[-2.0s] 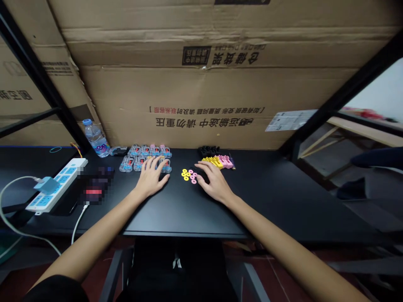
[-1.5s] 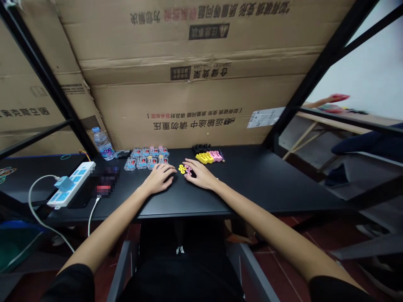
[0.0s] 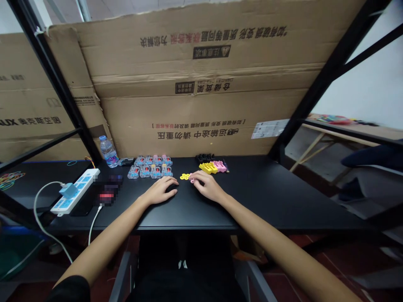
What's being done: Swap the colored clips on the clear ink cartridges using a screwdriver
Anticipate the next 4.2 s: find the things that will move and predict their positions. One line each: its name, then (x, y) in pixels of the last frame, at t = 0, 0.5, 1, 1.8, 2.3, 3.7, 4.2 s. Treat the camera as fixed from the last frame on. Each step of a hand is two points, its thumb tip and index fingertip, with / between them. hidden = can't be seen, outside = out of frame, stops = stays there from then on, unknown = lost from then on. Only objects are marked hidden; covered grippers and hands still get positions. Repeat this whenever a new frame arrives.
left hand: (177, 190)/(180, 186) (180, 191)/(182, 185) (180, 190)/(184, 186) (181, 190)/(184, 186) (181, 190)/(185, 186) (181, 190)/(184, 184) (183, 190)/(189, 187)
right hand: (195, 179)/(189, 180) (199, 180)/(192, 184) (203, 178)/(198, 182) (206, 176)/(201, 181) (206, 177)/(199, 180) (195, 181)/(192, 180) (196, 180)/(190, 177)

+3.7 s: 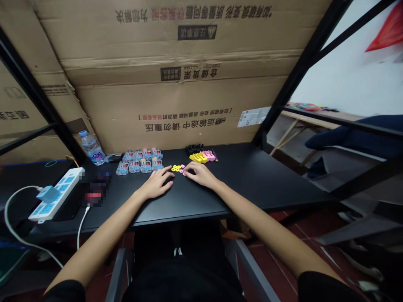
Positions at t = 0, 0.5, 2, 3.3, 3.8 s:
right hand: (185, 172)/(183, 172) (187, 171)/(180, 169) (195, 166)/(187, 165) (188, 172)/(182, 173) (199, 166)/(195, 169)

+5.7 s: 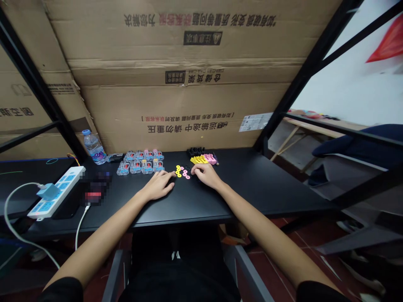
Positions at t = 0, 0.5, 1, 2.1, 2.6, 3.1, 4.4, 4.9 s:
left hand: (173, 184)/(178, 178) (163, 174)/(168, 166) (159, 178)/(163, 178) (159, 176)/(161, 177) (158, 177)/(161, 178) (161, 180)/(161, 184) (167, 187)/(170, 181) (171, 189)/(172, 180)
right hand: (196, 171)/(191, 174) (195, 173)/(189, 177) (191, 174)/(186, 177) (186, 178)/(178, 178) (190, 169)/(184, 170) (182, 175)/(175, 173) (176, 185)/(167, 178) (174, 187)/(167, 182)

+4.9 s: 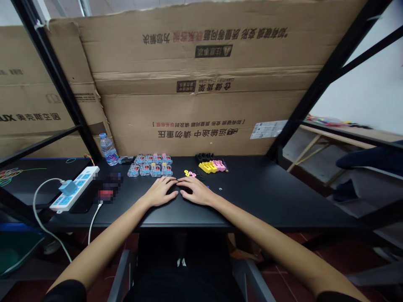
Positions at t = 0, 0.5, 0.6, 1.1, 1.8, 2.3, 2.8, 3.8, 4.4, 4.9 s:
yellow plastic clip: (204, 168) (204, 168) (204, 168) (204, 168) (204, 168) (200, 164) (185, 180) (184, 179) (184, 183) (185, 185)
yellow plastic disc: (192, 181) (192, 181) (192, 181) (192, 181) (192, 181) (192, 181) hidden hidden (193, 181) (187, 174)
left hand: (178, 193)/(180, 184) (131, 161)/(143, 158) (141, 160)/(149, 159) (168, 175)/(171, 167) (175, 175)/(177, 171) (173, 173)/(175, 168) (178, 175)/(181, 173) (179, 179)/(181, 177) (181, 186)/(181, 179) (181, 186)/(180, 182)
right hand: (181, 191)/(175, 186) (215, 157)/(203, 159) (204, 161)/(197, 162) (184, 192)/(176, 192) (201, 158)/(201, 160) (197, 161)/(202, 168) (183, 173)/(189, 180) (188, 172)/(187, 175) (192, 182)/(193, 183) (185, 174)/(187, 177)

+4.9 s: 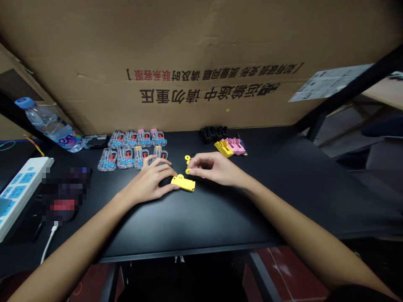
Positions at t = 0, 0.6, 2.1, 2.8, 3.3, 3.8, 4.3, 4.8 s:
yellow plastic disc: (188, 171) (179, 177) hidden hidden hidden hidden hidden hidden
yellow plastic disc: hidden hidden hidden (191, 168) (187, 174) (187, 173) (178, 180) hidden
left hand: (179, 188)/(177, 178) (178, 187)/(176, 179) (179, 196)/(176, 179) (179, 191)/(176, 178) stops
right hand: (186, 174)/(188, 174) (179, 179)/(179, 177) (183, 180)/(183, 178) (193, 167)/(194, 168) (189, 178)/(188, 180) (186, 172)/(181, 171) (179, 180)/(178, 181) (182, 176)/(180, 177)

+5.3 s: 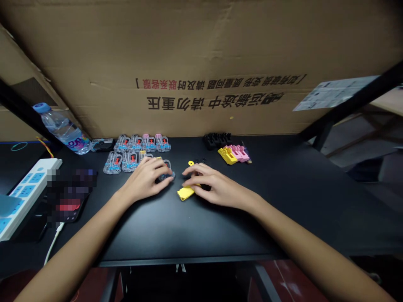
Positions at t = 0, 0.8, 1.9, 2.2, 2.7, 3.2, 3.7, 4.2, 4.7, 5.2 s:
yellow plastic clip: (186, 193) (190, 188) (186, 192) (189, 193) (191, 184) (187, 187) (186, 186) (185, 186) (188, 182) (187, 182)
clear ink cartridge: (166, 171) (170, 175) (171, 180) (171, 179) (172, 185) (172, 186) (172, 184) (173, 186) stops
yellow plastic disc: hidden (187, 181) (181, 189) (184, 191) (186, 181) (182, 182) (181, 182) (181, 182) (183, 178) (182, 177)
left hand: (172, 178)/(172, 175) (173, 186)/(173, 161) (176, 191)/(176, 165) (175, 192)/(176, 165) (175, 199)/(183, 169) (176, 200)/(182, 170) (176, 199)/(183, 169) (177, 200)/(184, 169) (176, 200)/(183, 169) (177, 203)/(184, 174)
right hand: (191, 185)/(182, 187) (186, 187)/(192, 182) (189, 207)/(180, 181) (191, 200)/(188, 189) (191, 191)/(189, 182) (186, 194)/(185, 184) (185, 193)/(184, 183) (184, 194)/(183, 184) (186, 190)/(187, 181) (188, 186)/(184, 180)

